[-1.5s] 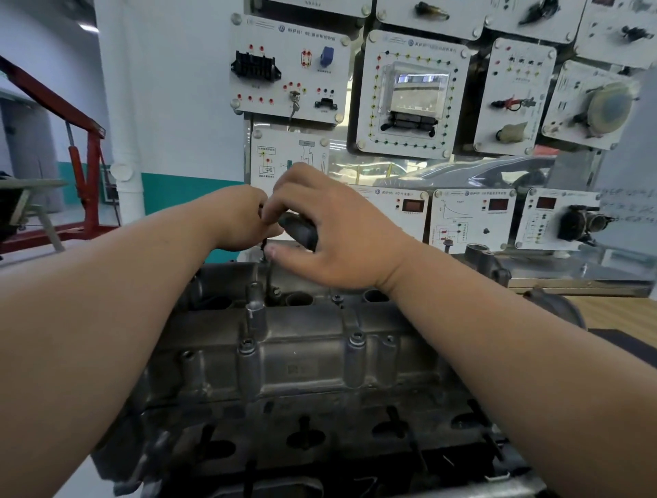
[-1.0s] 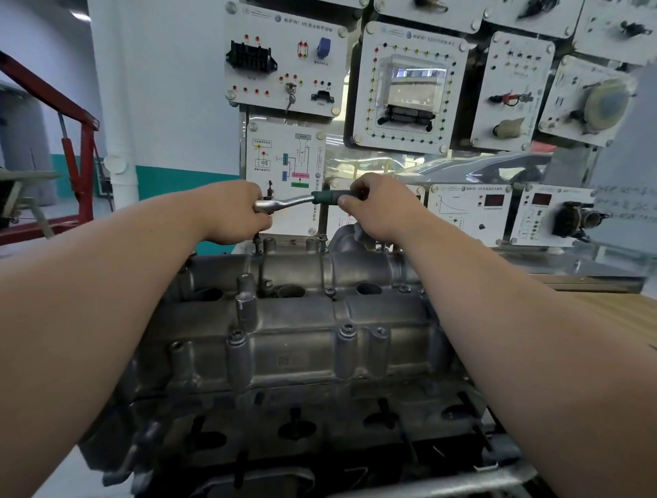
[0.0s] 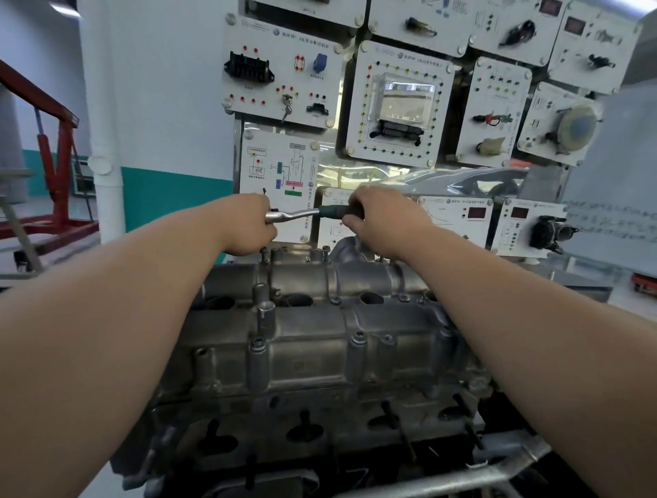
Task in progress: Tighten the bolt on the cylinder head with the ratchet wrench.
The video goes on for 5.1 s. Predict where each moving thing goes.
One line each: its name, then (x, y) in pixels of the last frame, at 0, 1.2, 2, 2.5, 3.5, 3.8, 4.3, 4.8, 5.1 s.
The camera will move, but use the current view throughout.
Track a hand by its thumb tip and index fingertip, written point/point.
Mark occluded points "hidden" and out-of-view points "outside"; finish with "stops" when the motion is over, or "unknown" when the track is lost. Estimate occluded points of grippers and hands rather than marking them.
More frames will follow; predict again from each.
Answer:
ratchet wrench with dark green handle: (319, 212) (318, 214) (317, 210) (264, 218) (313, 213) (322, 218) (266, 235) (316, 209) (320, 217)
left hand: (274, 225)/(265, 222) (280, 229)/(255, 231) (274, 230)/(260, 238) (256, 235)/(251, 238) (262, 228)/(263, 239) (276, 231)/(272, 228) (243, 253)/(245, 213) (276, 230)/(252, 240) (277, 235)/(253, 243)
right hand: (344, 215)/(349, 200) (347, 220)/(336, 212) (348, 212)/(345, 208) (281, 233)/(279, 230) (263, 201)/(266, 183) (410, 161)/(384, 165) (229, 252)/(242, 186) (298, 196)/(309, 217) (343, 193)/(338, 220)

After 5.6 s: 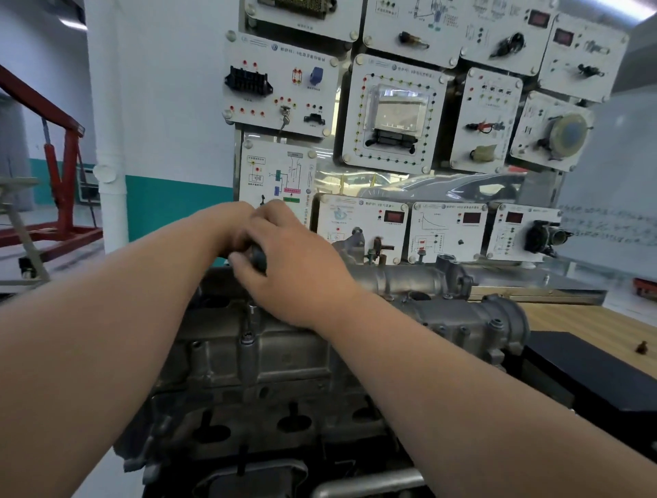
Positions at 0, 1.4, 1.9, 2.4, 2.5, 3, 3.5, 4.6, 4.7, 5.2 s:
ratchet wrench with dark green handle: (256, 255) (305, 233) (284, 226) (308, 236) (299, 239) (317, 233) (310, 237) (305, 231) (315, 225) (317, 228)
left hand: (238, 242)/(237, 247) (267, 237)/(252, 238) (267, 237)/(251, 238) (269, 237)/(262, 216) (273, 238)/(263, 216) (268, 236)/(268, 211) (262, 233)/(265, 222) stops
right hand: (232, 250)/(239, 234) (313, 232)/(314, 235) (271, 227)/(276, 220) (258, 223)/(280, 231) (262, 221)/(281, 232) (261, 221)/(277, 228) (265, 220)/(278, 222) (261, 225)/(278, 232) stops

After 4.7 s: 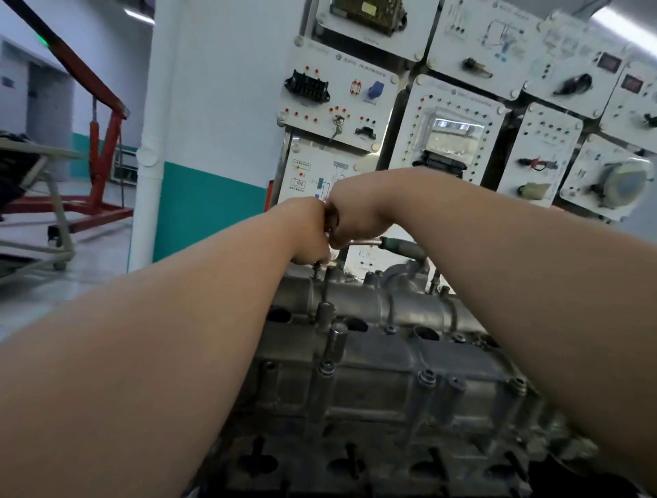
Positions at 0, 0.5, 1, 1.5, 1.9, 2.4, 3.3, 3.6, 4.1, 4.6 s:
ratchet wrench with dark green handle: (381, 243) (383, 247) (384, 246) (383, 247) (364, 258) (366, 251) (384, 252) (375, 261) (374, 260) (383, 254)
left hand: (325, 252)/(324, 230) (323, 247)/(327, 232) (324, 252)/(327, 233) (321, 250)/(323, 240) (324, 250)/(326, 238) (324, 247)/(327, 235) (331, 253)/(311, 250) (327, 257)/(313, 251) (329, 257)/(315, 253) (326, 256)/(312, 256)

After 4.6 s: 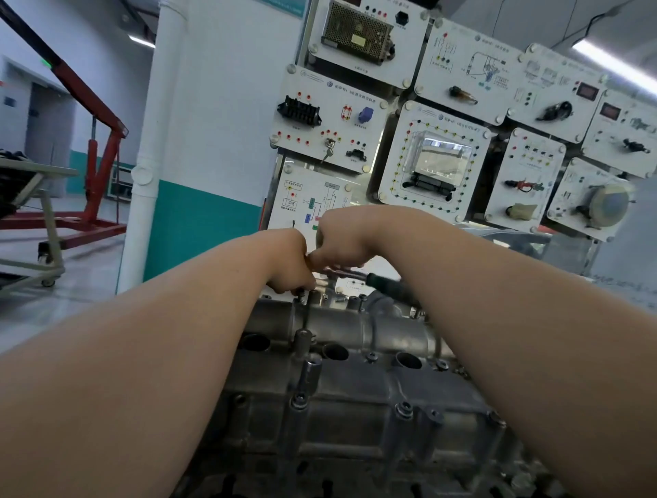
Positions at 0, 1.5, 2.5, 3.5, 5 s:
ratchet wrench with dark green handle: (368, 278) (368, 276) (332, 296) (314, 266) (340, 290)
right hand: (306, 260)/(332, 268) (306, 264)/(319, 265) (303, 257)/(331, 273) (310, 267)/(343, 277) (347, 297)/(348, 282)

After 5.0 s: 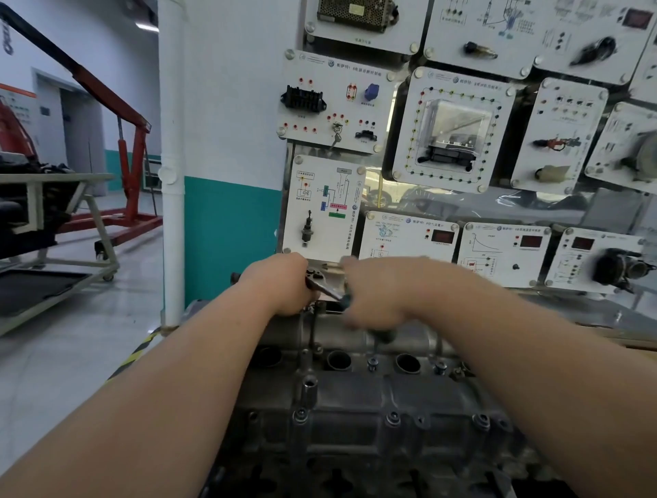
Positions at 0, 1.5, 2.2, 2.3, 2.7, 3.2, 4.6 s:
ratchet wrench with dark green handle: (343, 299) (363, 270) (303, 258) (310, 253) (334, 254) (311, 255) (311, 258)
left hand: (310, 288)/(301, 289) (334, 277)/(315, 285) (324, 257)/(293, 273) (322, 258)/(296, 278) (320, 260)/(319, 271) (316, 255)/(294, 274) (323, 258)/(293, 274)
right hand: (345, 311)/(349, 292) (331, 294)/(337, 287) (309, 295)/(311, 298) (309, 294)/(306, 295) (305, 294)/(303, 295) (302, 295)/(304, 298) (301, 293)/(310, 296)

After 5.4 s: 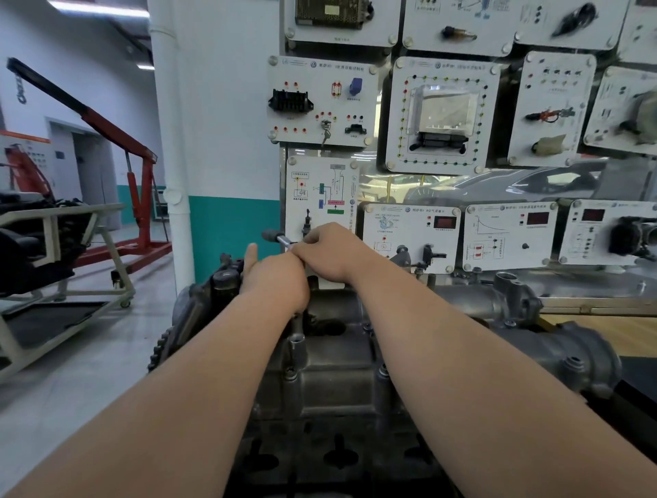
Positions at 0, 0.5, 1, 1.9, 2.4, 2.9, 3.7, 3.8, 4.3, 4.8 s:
ratchet wrench with dark green handle: (281, 239) (277, 239) (271, 239) (250, 244) (250, 246) (256, 240) (264, 241) (279, 239) (295, 237) (296, 238)
left hand: (289, 278)/(293, 269) (293, 260)/(289, 260) (294, 265)/(288, 268) unknown
right hand: (290, 243)/(302, 261) (278, 238)/(301, 257) (278, 243)/(304, 259) (284, 242)/(288, 259) (288, 243)/(288, 258) (286, 243)/(295, 258) (280, 244)/(308, 262) (280, 242)/(308, 258) (285, 242)/(314, 255) (284, 243)/(315, 258)

